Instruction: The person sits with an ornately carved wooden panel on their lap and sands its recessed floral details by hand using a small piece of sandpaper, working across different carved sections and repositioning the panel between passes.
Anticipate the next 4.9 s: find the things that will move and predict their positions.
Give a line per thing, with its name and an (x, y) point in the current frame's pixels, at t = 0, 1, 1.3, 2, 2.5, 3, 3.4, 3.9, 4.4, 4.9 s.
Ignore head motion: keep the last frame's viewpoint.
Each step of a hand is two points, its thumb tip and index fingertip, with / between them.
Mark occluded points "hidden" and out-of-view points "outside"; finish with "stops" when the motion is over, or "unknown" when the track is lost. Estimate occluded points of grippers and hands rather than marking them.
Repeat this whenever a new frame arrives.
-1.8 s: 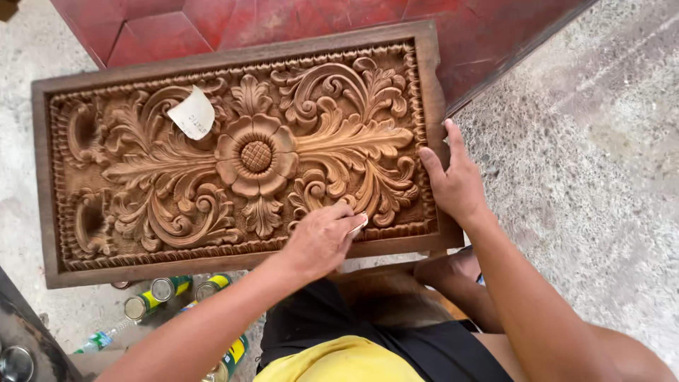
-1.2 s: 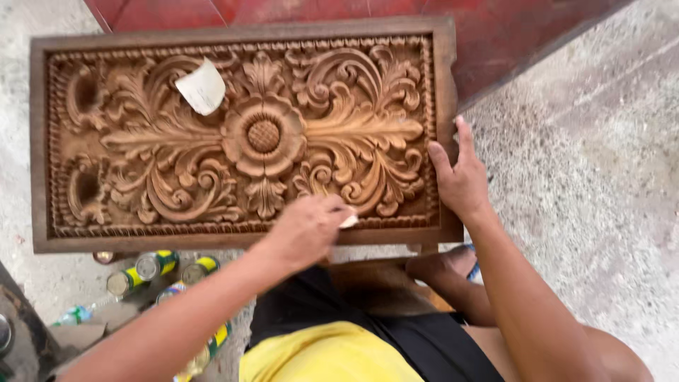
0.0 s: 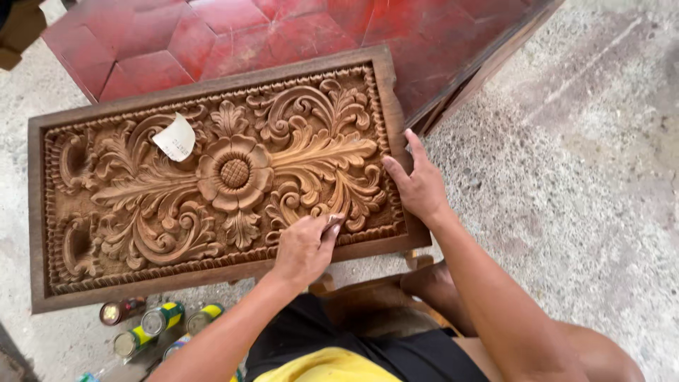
carved wooden panel: (225, 176) (312, 135) (311, 138) (217, 176) (222, 177) (225, 177) (229, 176) (226, 176) (212, 179) (145, 217)
small folded sandpaper piece: (333, 222) hidden hidden (337, 212) (334, 209) (331, 207) (323, 219) (313, 236) (335, 219) (298, 230)
right hand: (385, 161)/(410, 130) (380, 168)/(403, 138) (380, 168)/(405, 138) (380, 163)/(405, 132) (380, 163)/(404, 132) (378, 162)/(404, 131) (377, 164)/(402, 134) (376, 163)/(401, 134) (379, 159)/(404, 128) (305, 238)/(300, 214)

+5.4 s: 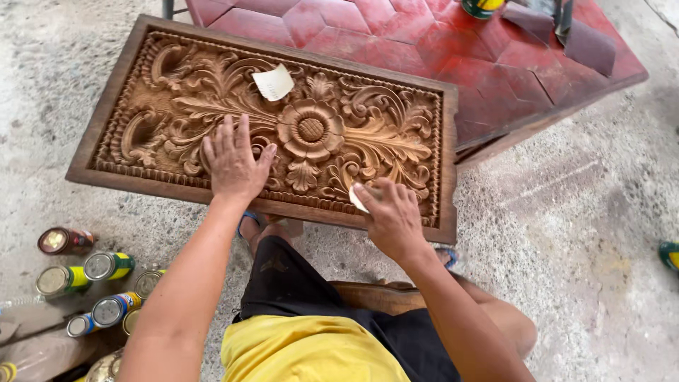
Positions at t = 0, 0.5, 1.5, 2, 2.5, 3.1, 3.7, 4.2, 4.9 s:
carved wooden panel: (282, 125) (279, 123) (282, 120) (290, 122) (290, 121) (288, 124) (297, 126) stops
small folded sandpaper piece: (359, 198) (341, 197) (351, 181) (348, 179) (355, 182) (354, 175) (352, 189) (351, 190) (353, 179)
left hand: (279, 138)/(239, 100) (273, 149)/(248, 123) (276, 152)/(260, 129) (304, 229)/(311, 180) stops
right hand: (372, 214)/(360, 189) (354, 204)/(343, 178) (364, 190)/(357, 167) (358, 190)/(355, 171) (362, 200)/(359, 177) (358, 193)/(359, 168) (359, 198)/(360, 176) (358, 198)/(361, 176) (367, 196)/(359, 176)

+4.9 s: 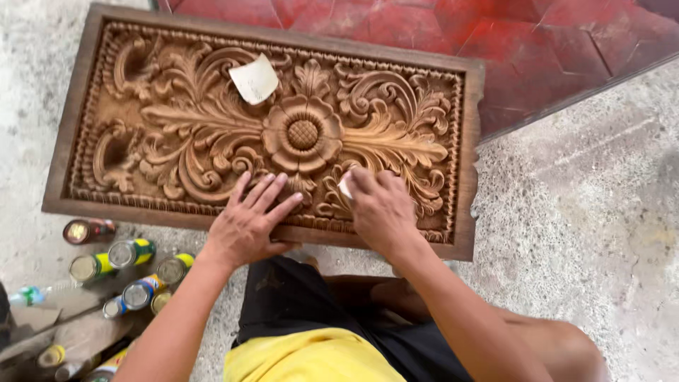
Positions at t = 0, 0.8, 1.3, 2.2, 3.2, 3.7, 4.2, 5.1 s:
carved wooden panel: (276, 131) (268, 131) (271, 128) (274, 127) (298, 139) stops
small folded sandpaper piece: (346, 186) (345, 190) (347, 193) (352, 183) (345, 200) (333, 194) (338, 220) (338, 213)
left hand: (290, 246)/(301, 194) (290, 252)/(299, 193) (292, 251)/(302, 195) (294, 241)/(301, 188) (332, 198)/(345, 185) (315, 199)/(336, 178) (320, 206)/(342, 201) (311, 211)/(331, 193)
right hand: (363, 206)/(354, 182) (366, 202)/(352, 180) (355, 205)/(348, 177) (357, 200)/(353, 177) (411, 159)/(432, 127) stops

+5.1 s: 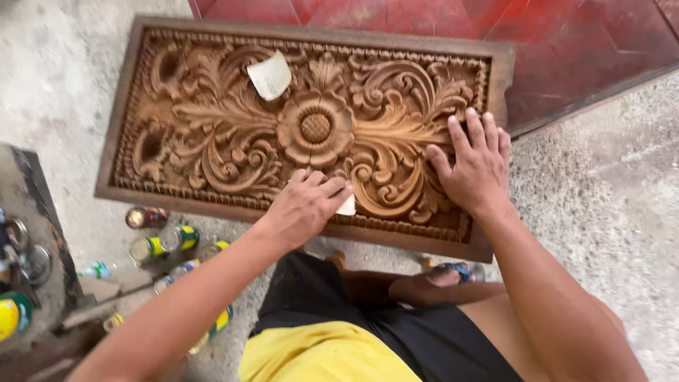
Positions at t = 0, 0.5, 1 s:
small folded sandpaper piece: (346, 205) (319, 213) (343, 223)
left hand: (319, 202)/(339, 185) (308, 213)/(325, 193) (331, 213)/(342, 204)

